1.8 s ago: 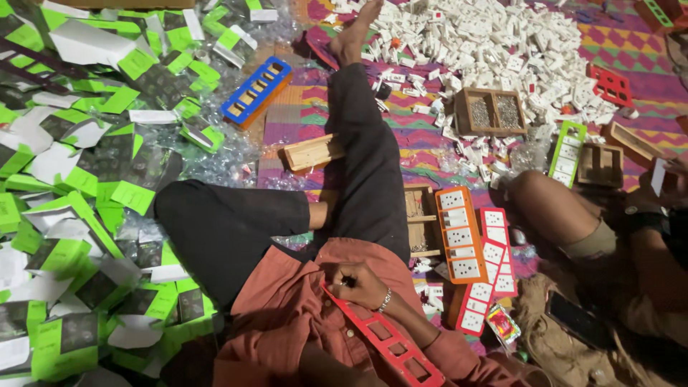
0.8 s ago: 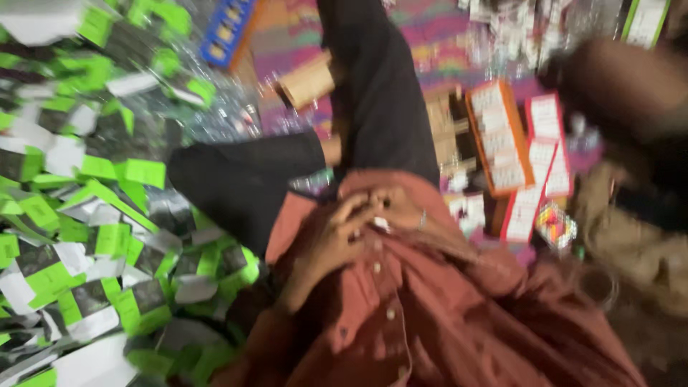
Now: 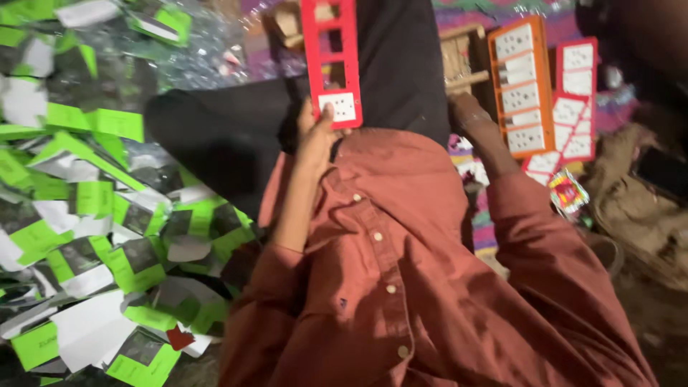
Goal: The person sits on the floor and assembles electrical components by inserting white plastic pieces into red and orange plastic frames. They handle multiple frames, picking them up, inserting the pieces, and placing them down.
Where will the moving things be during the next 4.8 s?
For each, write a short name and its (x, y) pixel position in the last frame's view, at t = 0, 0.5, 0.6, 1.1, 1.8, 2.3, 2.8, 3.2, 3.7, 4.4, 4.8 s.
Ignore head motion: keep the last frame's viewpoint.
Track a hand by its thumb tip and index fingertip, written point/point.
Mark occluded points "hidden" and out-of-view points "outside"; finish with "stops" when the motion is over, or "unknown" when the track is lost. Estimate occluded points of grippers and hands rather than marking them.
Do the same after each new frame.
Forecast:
red plastic switchboard frame: (330, 52) (287, 52) (293, 50) (316, 45) (334, 41) (321, 45) (279, 46) (283, 43) (284, 46) (300, 49) (306, 54)
white five-pin socket piece: (337, 106) (314, 98) (318, 99) (329, 103) (335, 109) (332, 121) (313, 114) (317, 113) (317, 110) (325, 113) (326, 112)
left hand: (327, 104)/(331, 96) (322, 101)/(311, 91) (324, 103)/(312, 93) (335, 107)/(323, 96) (342, 114)/(324, 90) (329, 127)/(323, 100) (300, 123)/(308, 88) (304, 120)/(308, 87) (306, 122)/(310, 88) (313, 125)/(321, 86) (316, 123)/(321, 85)
right hand: (448, 116)/(448, 113) (456, 80)/(455, 73) (435, 84)/(432, 72) (358, 101)/(355, 96) (349, 117)/(362, 81) (398, 90)/(397, 88) (446, 37)/(455, 43) (448, 38)/(450, 36) (451, 30)/(448, 32) (337, 113)/(338, 111) (331, 117)/(331, 109)

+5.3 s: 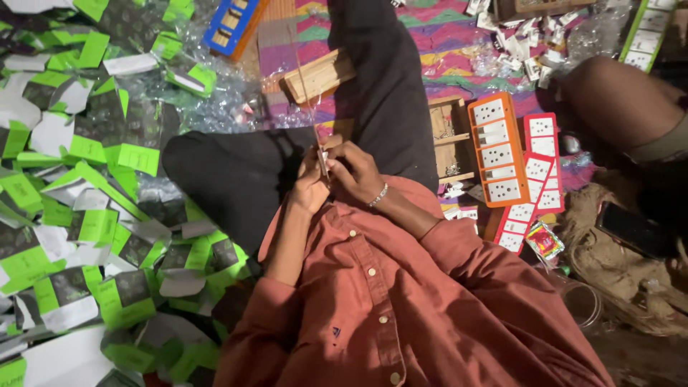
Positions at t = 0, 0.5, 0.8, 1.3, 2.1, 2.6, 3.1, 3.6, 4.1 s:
red plastic switchboard frame: (310, 110) (309, 106) (308, 105) (308, 105) (319, 105) (320, 109) (324, 116) (328, 115) (330, 115)
right hand: (331, 161)/(333, 158) (333, 160)/(330, 156) (333, 159)/(333, 155) (332, 162)/(332, 159) (334, 162)/(336, 157) (336, 165)/(337, 160) (336, 164)/(339, 161) (340, 159)/(344, 158) (344, 154)/(338, 151)

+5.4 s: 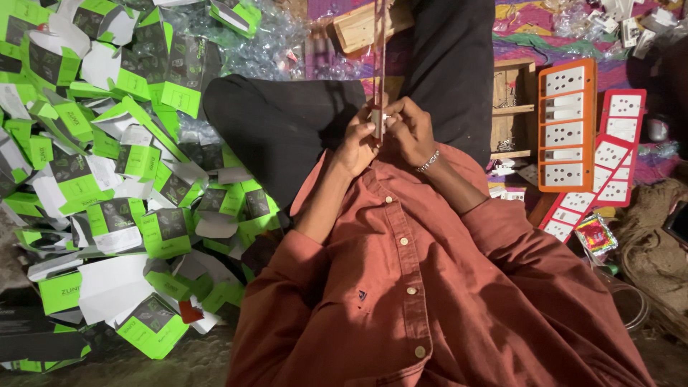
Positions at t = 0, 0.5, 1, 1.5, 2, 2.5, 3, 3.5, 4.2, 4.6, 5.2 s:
red plastic switchboard frame: (381, 65) (384, 68) (385, 70) (383, 69) (379, 67) (367, 63) (382, 75) (422, 83) (429, 101) (429, 96) (436, 98)
white five-pin socket piece: (378, 121) (379, 124) (379, 124) (378, 124) (377, 123) (372, 119) (362, 126) (371, 128) (380, 134) stops
left hand: (371, 126)/(381, 100) (373, 127)/(381, 102) (372, 129)/(381, 102) (369, 130)/(380, 101) (368, 129)/(380, 100) (384, 127)/(374, 100) (391, 132)/(360, 95) (391, 133)/(365, 90) (385, 139)/(377, 110) (400, 146)/(382, 95) (404, 140)/(390, 103)
right hand: (390, 117)/(388, 118) (392, 115)/(391, 118) (392, 119)/(390, 118) (390, 119)/(389, 118) (387, 122)/(387, 117) (384, 112)/(385, 111) (496, 158)/(500, 158) (509, 175)/(518, 159) (395, 111)/(381, 96) (506, 112)/(509, 110) (497, 136)/(496, 131)

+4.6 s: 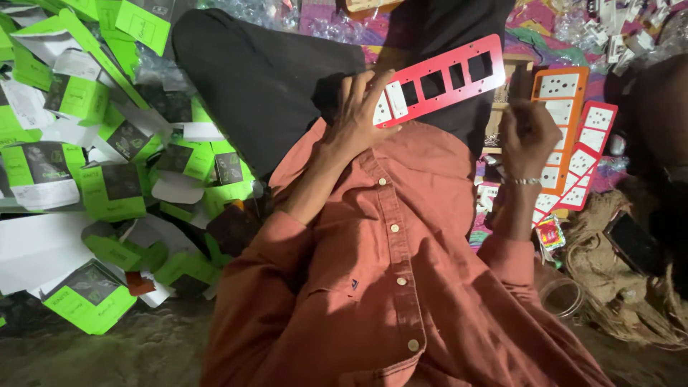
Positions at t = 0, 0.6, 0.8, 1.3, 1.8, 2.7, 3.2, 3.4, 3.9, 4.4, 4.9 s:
left hand: (396, 128)/(389, 70) (400, 122)/(395, 80) (397, 119)/(390, 78) (397, 118)/(393, 85) (394, 122)/(387, 83) (395, 121)/(390, 88) (399, 125)/(390, 85) (399, 120)/(388, 86) (400, 122)/(388, 87) (402, 123)/(397, 88) (400, 121)/(403, 100)
right hand: (506, 110)/(509, 109) (480, 131)/(480, 125) (479, 133)/(477, 128) (505, 127)/(511, 121) (410, 96)/(410, 89) (404, 94)/(403, 80) (397, 94)/(402, 75) (394, 94)/(399, 77) stops

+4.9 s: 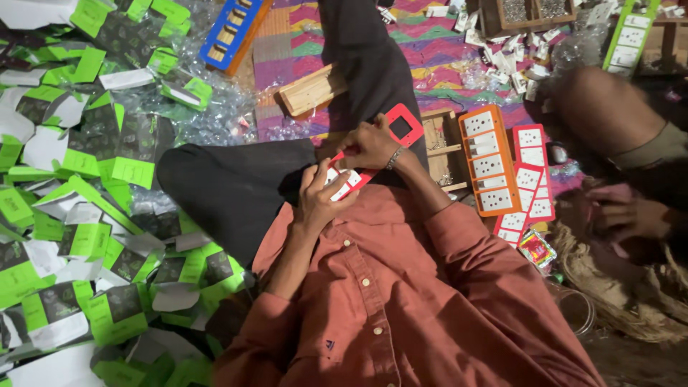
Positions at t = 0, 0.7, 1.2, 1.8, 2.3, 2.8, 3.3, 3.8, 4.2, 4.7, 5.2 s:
red plastic switchboard frame: (373, 153) (376, 153) (377, 150) (376, 152) (378, 149) (305, 136) (306, 136) (320, 139) (322, 139) (319, 141) (330, 138)
white five-pin socket piece: (338, 186) (341, 187) (340, 186) (341, 188) (341, 187) (307, 176) (308, 180) (316, 184) (318, 186) (316, 186) (315, 179)
narrow white switch piece: (351, 177) (353, 178) (351, 176) (352, 177) (352, 176) (305, 154) (305, 158) (316, 162) (319, 164) (317, 165) (320, 160)
left hand: (352, 189)/(348, 172) (355, 189)/(348, 173) (356, 187)/(344, 171) (355, 189)/(342, 175) (357, 188)/(338, 162) (294, 161)/(314, 150) (279, 166)/(316, 154) (293, 172)/(327, 164) (309, 183)/(329, 168) (306, 182)/(327, 167) (325, 181)/(320, 159)
right hand: (342, 170)/(344, 155) (346, 171)/(349, 156) (350, 168)/(348, 152) (349, 171)/(350, 154) (350, 166)/(349, 148) (389, 124)/(387, 120) (337, 158)/(332, 156) (329, 143)/(327, 157) (331, 143)/(329, 156) (331, 146)/(325, 154) (338, 142)/(334, 139)

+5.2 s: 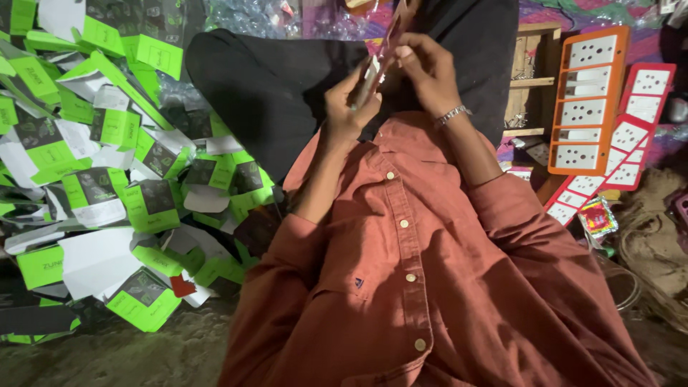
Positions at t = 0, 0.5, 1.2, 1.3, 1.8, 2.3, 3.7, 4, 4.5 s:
red plastic switchboard frame: (391, 41) (357, 36) (352, 47) (349, 45) (355, 36) (368, 38) (352, 6) (359, 17) (337, 26)
white five-pin socket piece: (363, 92) (348, 90) (354, 94) (352, 91) (357, 89) (365, 93) (345, 94) (352, 97) (345, 86)
narrow white switch piece: (374, 70) (352, 65) (353, 66) (351, 63) (356, 60) (366, 64) (345, 67) (353, 71) (342, 59)
left hand: (376, 97)/(374, 68) (357, 89)/(345, 54) (346, 95)/(360, 75) (342, 89)/(358, 68) (343, 84)/(366, 60) (349, 86)/(369, 67) (333, 85)/(349, 66) (343, 89)/(358, 76) (331, 81)/(344, 62)
right hand: (402, 48)/(396, 44) (509, 103)/(518, 113) (513, 105)/(524, 108) (517, 102)/(523, 104) (434, 76)/(438, 68) (382, 68)/(385, 62) (372, 76)/(375, 67) (371, 70)/(381, 73) (377, 82)/(375, 63)

